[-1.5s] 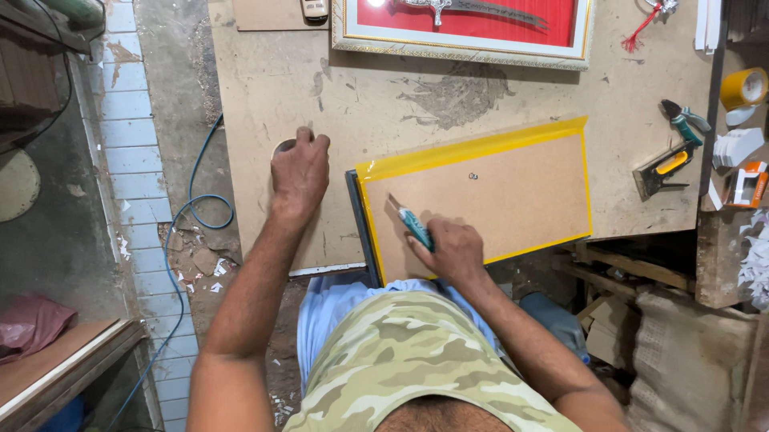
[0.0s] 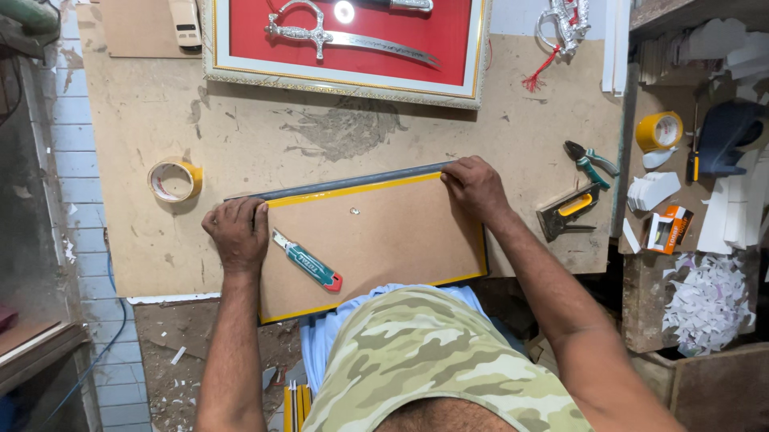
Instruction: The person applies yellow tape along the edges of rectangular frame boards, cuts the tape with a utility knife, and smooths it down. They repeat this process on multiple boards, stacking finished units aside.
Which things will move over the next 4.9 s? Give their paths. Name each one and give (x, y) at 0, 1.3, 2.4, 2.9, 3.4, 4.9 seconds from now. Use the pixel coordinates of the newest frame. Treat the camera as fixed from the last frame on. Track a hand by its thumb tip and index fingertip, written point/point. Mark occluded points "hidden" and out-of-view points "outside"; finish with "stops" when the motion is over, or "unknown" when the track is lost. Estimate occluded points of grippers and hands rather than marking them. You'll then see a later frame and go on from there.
rectangular frame with yellow-taped backing: (370, 244) (380, 223) (388, 217) (465, 258) (478, 241) (415, 296)
teal and red utility knife: (309, 263) (305, 243) (532, 170) stops
white paper corner protector: hidden hidden (671, 177) (676, 186) (575, 168) (583, 256)
left hand: (265, 206)/(259, 202) (257, 189)/(255, 182) (401, 278)/(405, 249) (478, 267)/(492, 225) (563, 198)/(569, 181) (476, 285)/(481, 251)
right hand: (444, 178)/(445, 171) (341, 273)/(313, 258) (648, 188)/(674, 178) (695, 183)/(689, 182) (588, 189)/(594, 180) (571, 258)/(588, 249)

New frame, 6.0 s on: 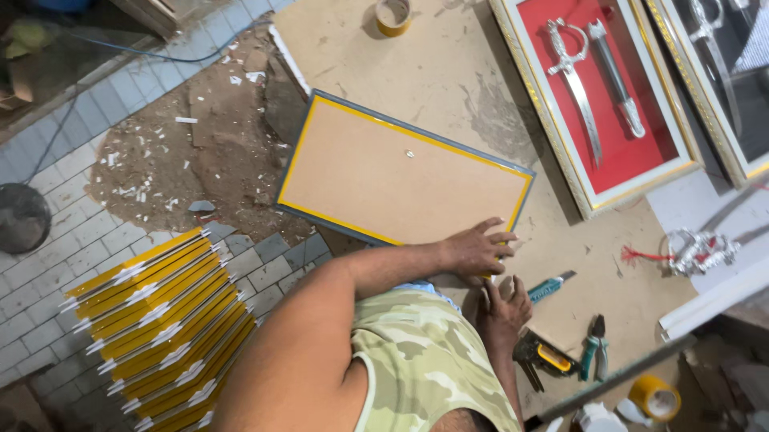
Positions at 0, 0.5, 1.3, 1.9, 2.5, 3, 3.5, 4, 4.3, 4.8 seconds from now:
rectangular frame with yellow-taped backing: (405, 180) (383, 176) (386, 176) (384, 169) (369, 214) (526, 263) (575, 210) (408, 165) (465, 215) (613, 283)
metal staple gun with yellow grip: (547, 358) (546, 330) (505, 277) (522, 298) (505, 312) stops
white paper corner protector: (494, 280) (500, 260) (504, 257) (490, 248) hidden hidden hidden hidden hidden hidden
white paper corner protector: hidden hidden hidden hidden hidden (618, 373) (602, 373) (621, 323) (626, 263) (629, 253)
left hand: (479, 283)/(494, 270) (488, 269)/(499, 255) (489, 267)/(499, 256) (331, 155)/(291, 130) (344, 338)/(349, 277) (515, 321)/(532, 301) (532, 212)/(535, 170) (596, 221)/(605, 200) (580, 263)/(597, 238) (656, 278)/(712, 268)
right hand: (482, 295)/(488, 276) (529, 344)/(553, 338) (491, 279)/(501, 290) (492, 290)/(512, 289) (478, 257)/(492, 230) (578, 344)/(613, 358) (600, 374)/(608, 380) (627, 324)/(628, 326) (660, 308)/(676, 306) (595, 246)/(636, 248)

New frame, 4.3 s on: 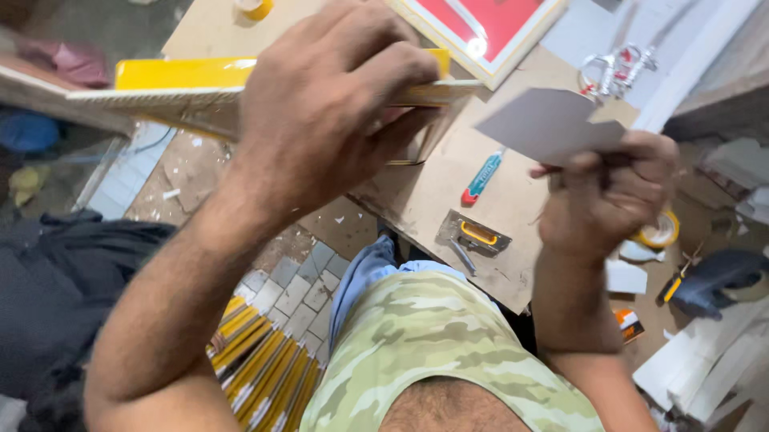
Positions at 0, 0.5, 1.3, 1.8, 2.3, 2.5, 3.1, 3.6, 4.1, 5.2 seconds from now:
rectangular frame with yellow-taped backing: (270, 102) (380, 100) (362, 232) (336, 150) (335, 145) (330, 147) (344, 142) (374, 135) (404, 118) (279, 113)
metal staple gun with yellow grip: (473, 238) (473, 238) (473, 238) (473, 238) (473, 238) (466, 225) (461, 220) (470, 227) (503, 247) (500, 215)
white paper corner protector: hidden hidden (500, 156) (350, 30) hidden hidden hidden hidden (413, 28) hidden
white paper corner protector: (547, 126) (487, 95) (460, 299) (433, 219) (441, 213) (444, 207) (451, 204) (458, 213) (465, 221) hidden
left hand: (430, 121)/(416, 81) (483, 99)/(489, 49) (415, 312)/(433, 284) (381, 248)/(399, 216) (437, 230)/(438, 200) (441, 223)/(438, 206) (447, 220)/(444, 206) (455, 224)/(457, 208) (446, 205)/(437, 169) (359, 132)/(338, 134)
right hand: (590, 158)/(612, 153) (491, 115)/(530, 99) (452, 322)/(473, 282) (446, 233)/(442, 227) (447, 226)/(442, 215) (459, 247)/(465, 217) (465, 232)/(480, 230) (462, 230)/(479, 233) (487, 250)/(518, 256) (480, 204)/(494, 180)

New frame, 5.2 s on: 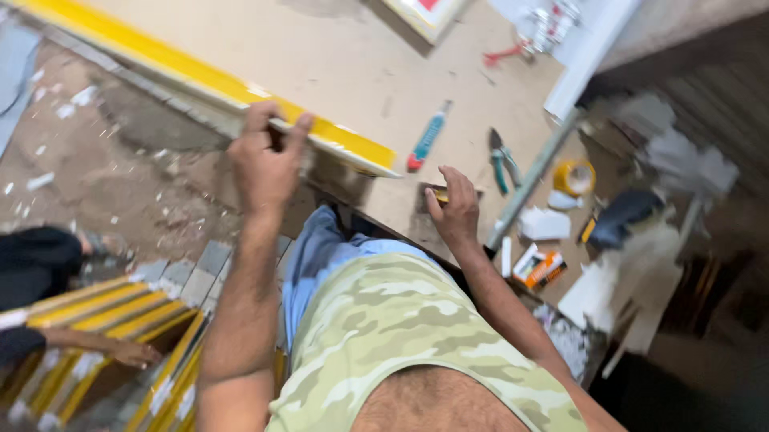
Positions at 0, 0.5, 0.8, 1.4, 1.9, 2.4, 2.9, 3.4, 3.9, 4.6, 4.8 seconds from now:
rectangular frame with yellow-taped backing: (192, 90) (281, 69) (295, 67) (290, 60) (397, 63) (418, 79) (395, 87) (300, 135) (281, 130) (266, 120) (268, 120)
metal staple gun with yellow grip: (442, 198) (466, 208) (466, 208) (466, 208) (466, 208) (466, 208) (466, 208) (466, 208) (466, 208) (451, 218) (434, 210)
white paper corner protector: hidden hidden hidden hidden hidden hidden hidden hidden (150, 70) (145, 54) (144, 55)
white paper corner protector: hidden (553, 235) (556, 227) (564, 207) (475, 135) (495, 126) (498, 158) (453, 215) (412, 182) stops
left hand: (307, 118)/(278, 120) (369, 93)/(345, 96) (432, 154)/(418, 121) (451, 133)/(445, 122) (496, 141)/(508, 106) (488, 130)/(505, 109) (490, 169)/(500, 145) (316, 172)/(332, 151) (343, 202)/(369, 165) (407, 188)/(412, 174) (407, 186)/(412, 173)
right hand: (428, 190)/(443, 167) (538, 238)/(556, 238) unknown

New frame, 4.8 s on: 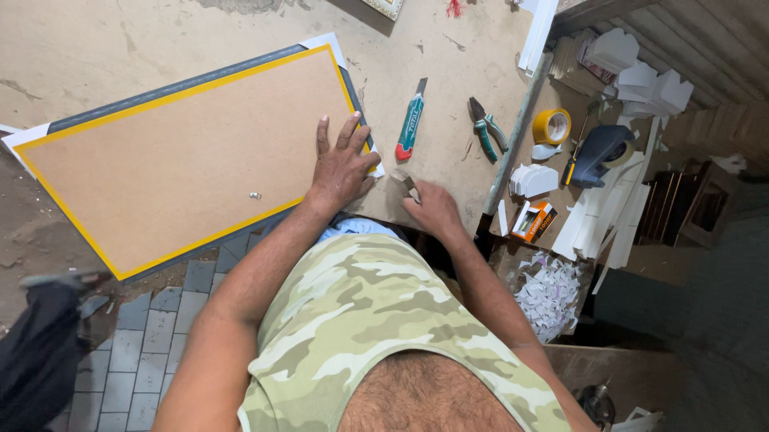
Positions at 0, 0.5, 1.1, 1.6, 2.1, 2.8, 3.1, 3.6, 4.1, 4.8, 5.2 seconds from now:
rectangular frame with yellow-taped backing: (198, 158) (197, 160) (209, 157) (204, 252) (396, 212) (505, 189) (652, 237) (705, 219) (669, 255) (447, 308) (270, 142)
metal staple gun with yellow grip: (410, 188) (389, 183) (459, 194) stops
white paper corner protector: (24, 139) (26, 136) (13, 136) outside outside outside outside outside outside outside (320, 280)
white paper corner protector: (326, 44) (329, 43) (323, 45) hidden hidden hidden hidden hidden hidden hidden (116, 95)
white paper corner protector: (377, 169) (376, 166) (368, 170) hidden hidden hidden hidden hidden hidden (493, 160) hidden
white paper corner protector: hidden hidden hidden hidden (541, 179) (528, 184) (561, 125) (631, 135) (665, 184) (545, 348) (396, 190)
left hand: (372, 180)/(372, 165) (375, 179)/(373, 165) (79, 205)/(27, 211) (165, 406)/(177, 363) (385, 241)/(396, 211) (488, 225)/(513, 198) (641, 192)/(681, 168) (673, 168)/outside (646, 207)/(697, 183) (458, 400)/(473, 348) (367, 214)/(379, 185)
right hand: (406, 200)/(413, 194) (377, 189)/(394, 193) (376, 201)/(388, 175) (358, 174)/(353, 149) (509, 178)/(538, 169) (524, 193)/(523, 190) (582, 137)/(580, 137) (574, 135)/(613, 110) (641, 180)/(687, 167) (551, 339)/(552, 315) (410, 197)/(406, 193)

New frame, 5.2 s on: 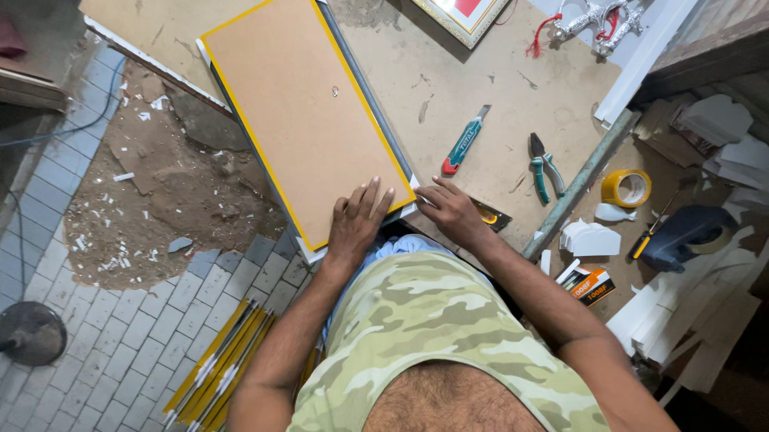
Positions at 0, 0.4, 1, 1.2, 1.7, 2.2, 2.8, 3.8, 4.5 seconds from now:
rectangular frame with yellow-taped backing: (306, 120) (323, 121) (338, 121) (336, 119) (340, 117) (396, 107) (233, 196) (172, 322) (167, 313)
metal staple gun with yellow grip: (488, 216) (488, 216) (453, 190) (439, 187) (439, 190) (476, 235) hidden hidden hidden
white paper corner protector: (310, 253) (327, 232) (334, 224) (332, 220) (335, 220) (365, 223) (233, 286) (205, 316) (197, 303)
white paper corner protector: (202, 50) hidden hidden hidden hidden hidden (123, 151) (150, 342) (151, 341)
white paper corner protector: (411, 199) (423, 183) (430, 178) (428, 176) (429, 176) (452, 207) (324, 264) hidden hidden
left hand: (376, 212)/(392, 186) (419, 203)/(420, 177) (427, 191)/(423, 176) (425, 188)/(423, 174) (424, 186)/(422, 156) (369, 178)/(363, 172) (166, 250)/(194, 232) (171, 319)/(183, 326) (170, 315)/(185, 326)
right hand: (422, 210)/(420, 205) (434, 198)/(426, 186) (456, 205)/(468, 202) (443, 200)/(458, 199) (438, 197)/(459, 196) (478, 202)/(490, 202) (313, 180)/(318, 175) (214, 281)/(212, 279) (318, 296)/(327, 280)

